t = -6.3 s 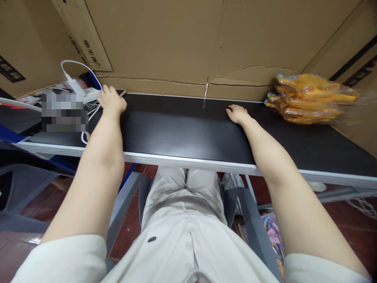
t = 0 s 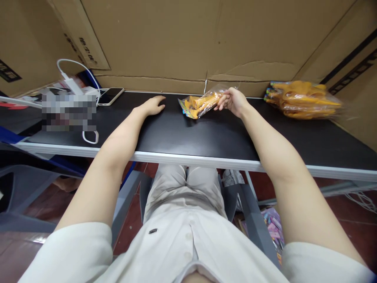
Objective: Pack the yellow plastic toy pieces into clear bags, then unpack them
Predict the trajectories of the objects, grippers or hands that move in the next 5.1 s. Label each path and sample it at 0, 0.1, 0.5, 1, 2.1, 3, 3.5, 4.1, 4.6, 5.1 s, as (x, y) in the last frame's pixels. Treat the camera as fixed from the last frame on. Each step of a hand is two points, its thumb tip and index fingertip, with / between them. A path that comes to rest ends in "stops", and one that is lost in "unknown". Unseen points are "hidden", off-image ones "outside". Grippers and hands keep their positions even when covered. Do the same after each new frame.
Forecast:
clear plastic bag with colorful header: (205, 103) (205, 103) (204, 103) (197, 101) (197, 100) (197, 97) (202, 83) (215, 78) (219, 46) (220, 34)
bunch of yellow plastic toy pieces: (201, 104) (202, 104) (201, 103) (195, 103) (198, 102) (196, 99) (202, 90) (215, 88) (216, 95) (216, 95)
left hand: (163, 106)/(166, 98) (169, 108)/(173, 96) (180, 111)/(187, 112) (181, 110)/(184, 112) (181, 101)/(183, 105) (181, 96)/(182, 99) (189, 68)/(188, 72) (199, 75)/(196, 72) (193, 52)/(194, 53) (176, 38)/(190, 22)
right hand: (218, 87)/(220, 99) (218, 88)/(221, 99) (216, 89)/(215, 101) (203, 116)/(199, 94) (202, 109)/(200, 105) (204, 100)/(206, 97) (209, 94)/(212, 95) (225, 75)/(227, 80) (239, 49)/(238, 43) (247, 14)/(246, 10)

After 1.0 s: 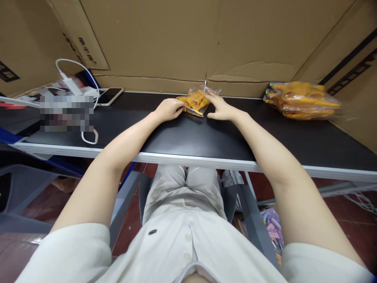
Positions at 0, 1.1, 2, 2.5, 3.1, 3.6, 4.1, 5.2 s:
clear plastic bag with colorful header: (197, 101) (197, 100) (196, 97) (201, 83) (215, 78) (219, 46) (220, 34) (199, 83)
bunch of yellow plastic toy pieces: (195, 103) (197, 103) (196, 100) (202, 90) (215, 88) (215, 96) stops
left hand: (181, 110)/(183, 113) (181, 101)/(182, 105) (180, 96)/(182, 99) (189, 68)/(188, 72) (199, 75)/(195, 72) (192, 52)/(193, 53) (176, 38)/(189, 22) (174, 66)/(177, 85)
right hand: (202, 117)/(199, 95) (201, 109)/(199, 105) (203, 100)/(206, 98) (208, 94)/(212, 95) (225, 75)/(227, 80) (239, 50)/(238, 44) (247, 15)/(246, 10) (219, 69)/(216, 86)

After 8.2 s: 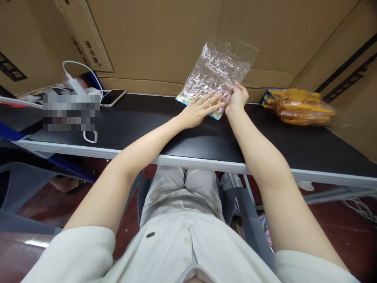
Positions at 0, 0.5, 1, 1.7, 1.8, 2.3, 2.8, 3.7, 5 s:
clear plastic bag with colorful header: (216, 77) (155, 53) (113, 81) (111, 82) (110, 82) (115, 93) stops
clear plastic bag with colorful header: (299, 101) (299, 101) (299, 101) (299, 101) (299, 101) (299, 101) (299, 101) (299, 101) (253, 78)
bunch of yellow plastic toy pieces: (299, 100) (299, 100) (299, 100) (299, 100) (299, 100) (299, 100) (299, 100) (299, 100) (249, 78)
left hand: (209, 114)/(222, 103) (165, 87)/(168, 78) (136, 103)/(129, 95) (138, 107)/(129, 100) (139, 105)/(133, 99) (112, 89)/(90, 76) (105, 93)/(84, 87) (165, 100)/(166, 92) (179, 101)/(182, 97)
right hand: (226, 73)/(220, 79) (212, 93)/(212, 85) (194, 115)/(188, 111) (194, 116)/(188, 113) (194, 116)/(188, 113) (193, 116)/(188, 113) (194, 116)/(188, 113) (265, 96)/(255, 92) (240, 67)/(219, 77)

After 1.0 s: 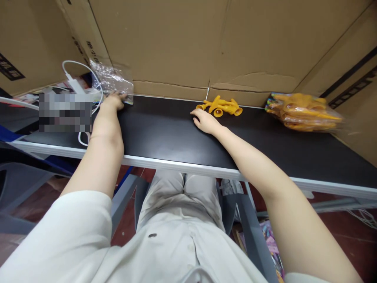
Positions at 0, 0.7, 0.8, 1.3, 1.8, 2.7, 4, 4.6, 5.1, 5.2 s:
clear plastic bag with colorful header: (113, 82) (110, 83) (110, 83) (114, 95) stops
clear plastic bag with colorful header: (304, 106) (304, 106) (304, 106) (304, 106) (304, 106) (304, 106) (256, 82) (204, 94) (198, 97) (196, 98)
bunch of yellow plastic toy pieces: (304, 105) (304, 105) (304, 105) (304, 105) (304, 105) (304, 105) (252, 82) (200, 96) (198, 99) (196, 100)
left hand: (136, 104)/(130, 96) (138, 109)/(130, 101) (140, 107)/(134, 100) (112, 90)/(90, 76) (105, 94)/(84, 87) (166, 102)/(167, 94) (180, 104)/(184, 100) (198, 105)/(196, 95) (184, 97)/(187, 96) (182, 99)/(186, 100)
right hand: (195, 118)/(188, 113) (195, 119)/(189, 115) (194, 119)/(189, 116) (194, 119)/(189, 116) (195, 119)/(189, 116) (268, 100)/(258, 95) (243, 70)/(222, 80) (212, 74)/(204, 90) (195, 99)/(198, 88) (193, 107)/(197, 91)

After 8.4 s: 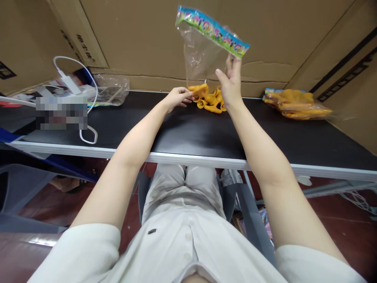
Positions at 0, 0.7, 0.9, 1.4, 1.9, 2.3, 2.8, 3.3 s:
clear plastic bag with colorful header: (207, 43) (218, 57) (218, 60) (199, 62) (198, 70) (198, 75) (202, 82) (205, 86)
bunch of yellow plastic toy pieces: (200, 91) (201, 96) (199, 100) stops
left hand: (195, 94)/(190, 96) (190, 104)/(192, 98) (187, 95)/(188, 97) (181, 57)/(190, 81) (182, 60)/(182, 69) (189, 65)/(178, 81) (192, 75)/(179, 87) (191, 77)/(180, 88)
right hand: (215, 72)/(223, 34) (229, 54)/(220, 60) (226, 63)/(232, 59) (214, 71)/(221, 71) (211, 81)/(220, 83) (215, 81)/(220, 86) (225, 62)/(224, 82) (225, 63)/(227, 83)

